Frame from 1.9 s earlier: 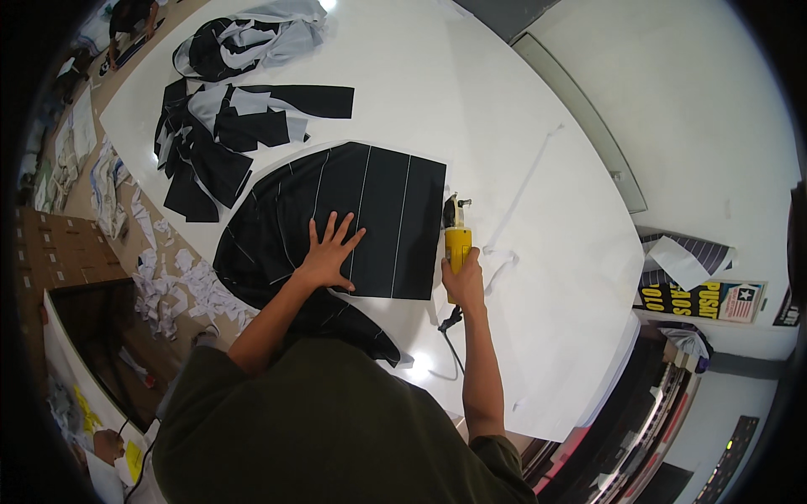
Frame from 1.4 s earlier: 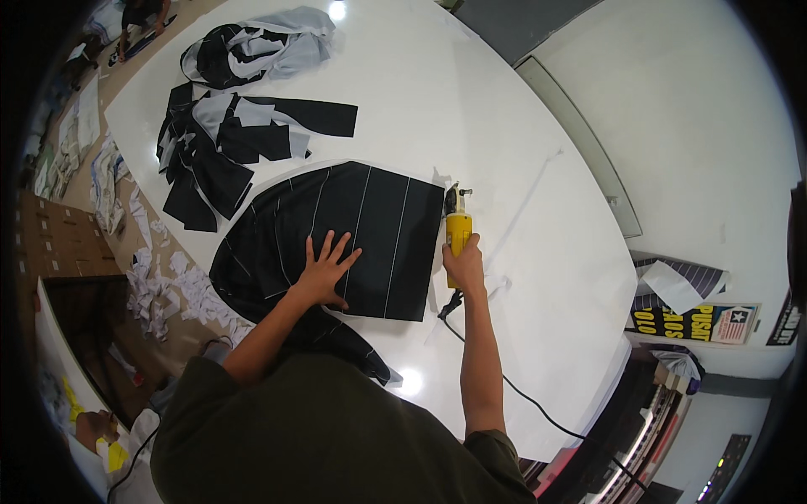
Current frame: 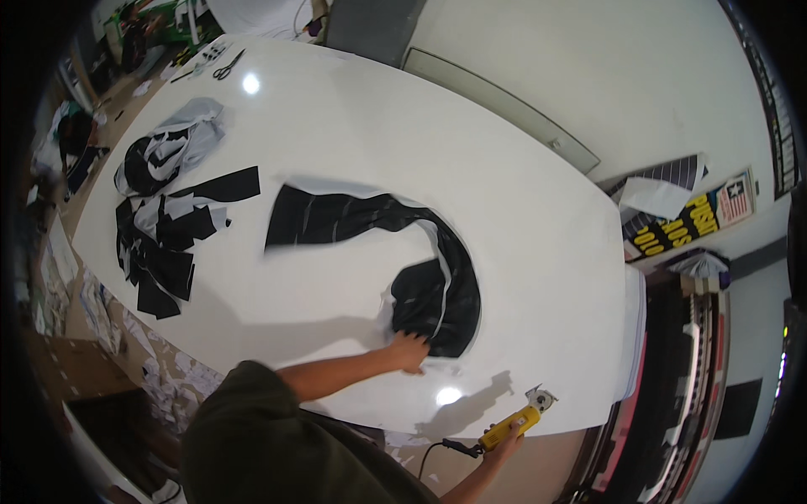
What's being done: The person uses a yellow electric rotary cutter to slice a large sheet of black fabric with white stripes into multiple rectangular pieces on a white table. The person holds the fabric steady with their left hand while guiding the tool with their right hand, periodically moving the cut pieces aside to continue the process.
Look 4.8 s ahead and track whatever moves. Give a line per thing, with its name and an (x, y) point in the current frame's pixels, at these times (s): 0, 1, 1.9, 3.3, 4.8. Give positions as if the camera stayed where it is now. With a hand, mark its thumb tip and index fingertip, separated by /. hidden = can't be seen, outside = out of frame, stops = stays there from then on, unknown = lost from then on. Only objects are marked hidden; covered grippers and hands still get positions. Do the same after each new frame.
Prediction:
yellow electric rotary cutter: (518, 422) (502, 411) (458, 397) (405, 414) (412, 382)
black fabric sheet with white stripes: (422, 233) (394, 239) (386, 223) stops
thin white fabric trimming: (430, 262) (430, 262) (369, 350) hidden hidden
left hand: (421, 377)/(423, 350) (475, 133)/(472, 114) (356, 356)/(358, 320) (350, 382)/(350, 347) (350, 384)/(358, 349)
right hand: (516, 422)/(515, 422) (496, 415)/(497, 415) (443, 410)/(457, 407) (392, 433)/(415, 426) (398, 400)/(420, 396)

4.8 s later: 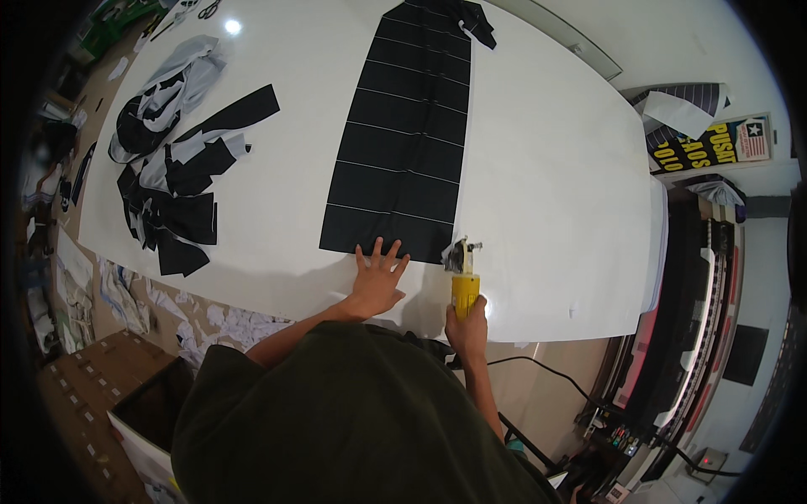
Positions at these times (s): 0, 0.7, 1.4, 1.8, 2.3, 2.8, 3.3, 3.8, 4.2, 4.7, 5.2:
yellow electric rotary cutter: (465, 287) (462, 293) (470, 250) (475, 214) (479, 168) (483, 134) (485, 104) (485, 77) (494, 130) (497, 260) (470, 287)
black fabric sheet with white stripes: (406, 132) (406, 132) (406, 132) (406, 132) (406, 132) (406, 132) (406, 132) (406, 132) (399, 126) (400, 158) (400, 177)
right hand: (452, 307)/(474, 301) (448, 315)/(470, 305) (456, 271)/(477, 266) (462, 233)/(483, 231) (468, 188)/(489, 186) (472, 150)/(493, 149) (476, 120)/(496, 120) (476, 88)/(496, 88) (486, 142)/(505, 144) (485, 281)/(507, 276) (457, 308)/(481, 299)

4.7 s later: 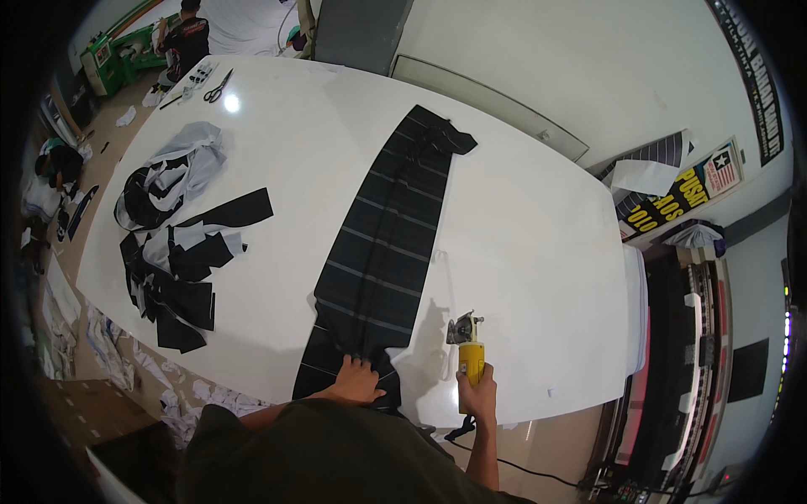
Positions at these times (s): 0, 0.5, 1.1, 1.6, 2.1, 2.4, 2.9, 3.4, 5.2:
yellow electric rotary cutter: (470, 355) (447, 380) (441, 331) (446, 312) (454, 282) (462, 261) (471, 227) (479, 197) (466, 300)
black fabric sheet with white stripes: (381, 265) (381, 279) (387, 275) (387, 275) (387, 275) (387, 275) (387, 275) (387, 263) (294, 286)
left hand: (377, 395)/(372, 373) (376, 389)/(380, 359) (378, 390)/(381, 361) (380, 392)/(382, 363) (382, 393)/(383, 364) (382, 394)/(383, 364) (384, 392)/(382, 366) (391, 365)/(387, 346) (358, 324)/(350, 296)
right hand: (460, 375)/(481, 368) (435, 399)/(458, 390) (431, 350)/(451, 345) (433, 330)/(454, 327) (443, 298)/(462, 297) (448, 276)/(468, 277) (460, 241)/(479, 241) (469, 208)/(488, 209) (459, 318)/(478, 308)

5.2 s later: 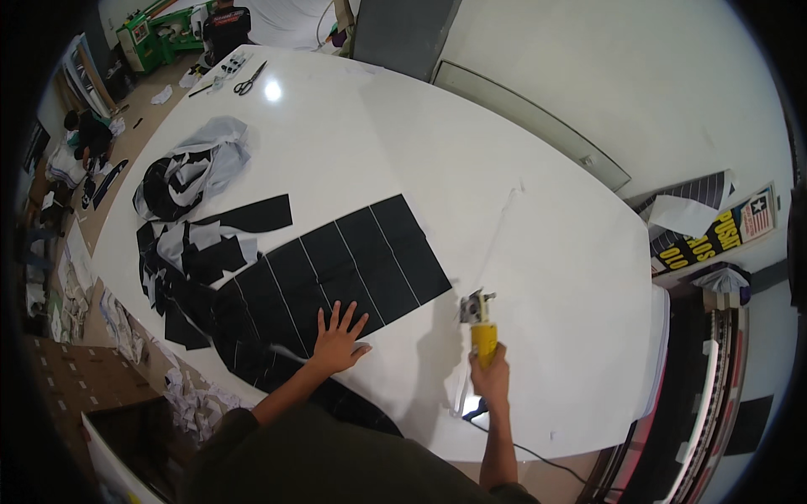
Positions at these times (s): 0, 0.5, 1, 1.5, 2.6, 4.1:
yellow electric rotary cutter: (483, 336) (434, 448) (428, 432) (426, 424) (425, 352) (529, 398)
black fabric sheet with white stripes: (309, 296) (301, 329) (312, 333) stops
left hand: (368, 347)/(364, 317) (357, 396)/(364, 371) (360, 404)/(369, 379) (361, 405)/(369, 380) (365, 407)/(372, 382) (444, 336)/(444, 307)
right hand: (473, 355)/(494, 346) (425, 461)/(451, 447) (419, 442)/(442, 434) (421, 433)/(445, 424) (431, 362)/(452, 354) (524, 392)/(525, 393)

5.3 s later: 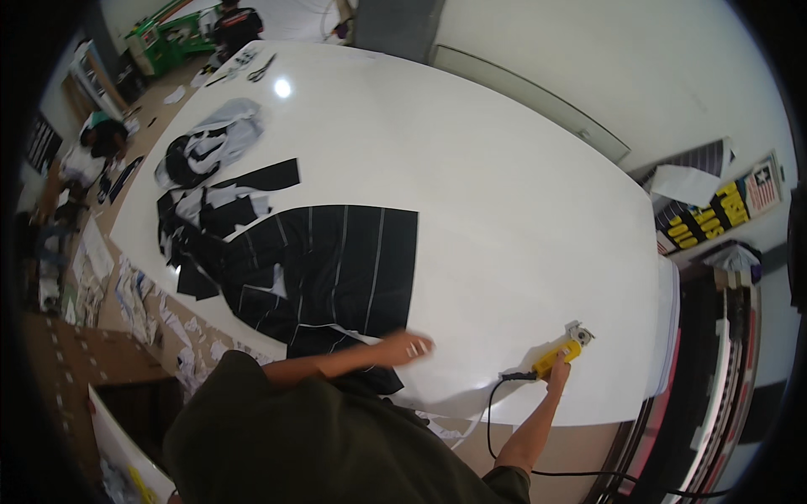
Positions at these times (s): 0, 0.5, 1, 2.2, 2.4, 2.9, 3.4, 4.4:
yellow electric rotary cutter: (564, 353) (562, 352) (566, 341) (566, 341) (566, 341) (558, 359) (392, 345) (340, 287)
black fabric sheet with white stripes: (315, 277) (304, 258) (448, 248) (486, 250) (486, 252) (473, 243) stops
left hand: (426, 353)/(431, 350) (376, 262)/(343, 233) (446, 265)/(444, 252) (377, 241)/(365, 207) (371, 254)/(357, 220) (360, 256)/(348, 222) (340, 267)/(346, 226) (341, 272)/(348, 231)
right hand: (562, 351)/(559, 361) (562, 348)/(575, 363) (549, 280)/(564, 279) (543, 306)/(550, 290) (577, 322)/(594, 319) (558, 357)/(548, 361) (395, 367)/(416, 355) (360, 323)/(381, 320)

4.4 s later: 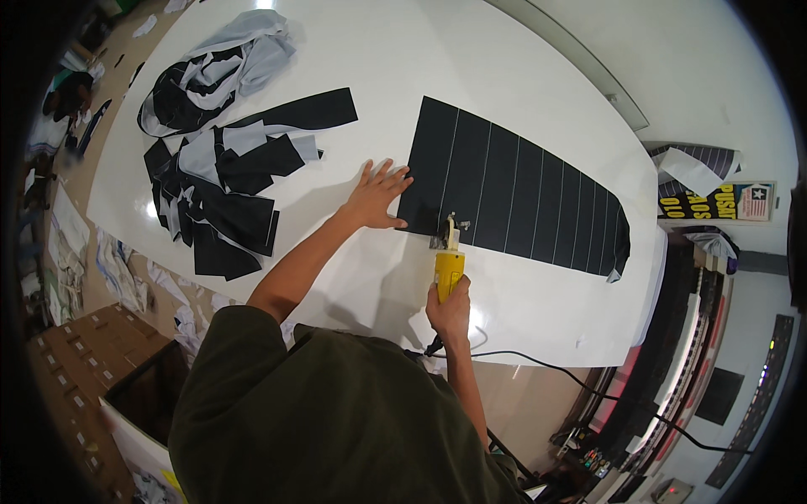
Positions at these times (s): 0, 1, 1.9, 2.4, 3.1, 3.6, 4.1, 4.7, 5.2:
yellow electric rotary cutter: (449, 265) (458, 186) (461, 123) (468, 105) (496, 293) (493, 280) (494, 264) (501, 224) (505, 181)
black fabric sheet with white stripes: (511, 192) (511, 192) (511, 192) (511, 192) (537, 198) stops
black rectangular fabric strip: hidden hidden (430, 167) (429, 165) (262, 187) stops
left hand: (402, 226)/(409, 179) (404, 229)/(411, 182) (406, 230)/(412, 183) (405, 230)/(410, 183) (442, 231)/(454, 186) unknown
right hand: (435, 286)/(456, 281) (451, 216)/(472, 215) (461, 157)/(483, 159) (466, 134)/(487, 138) (478, 318)/(500, 306) (470, 306)/(492, 295) (473, 291)/(495, 281) (481, 253)/(499, 250) (489, 212)/(507, 210)

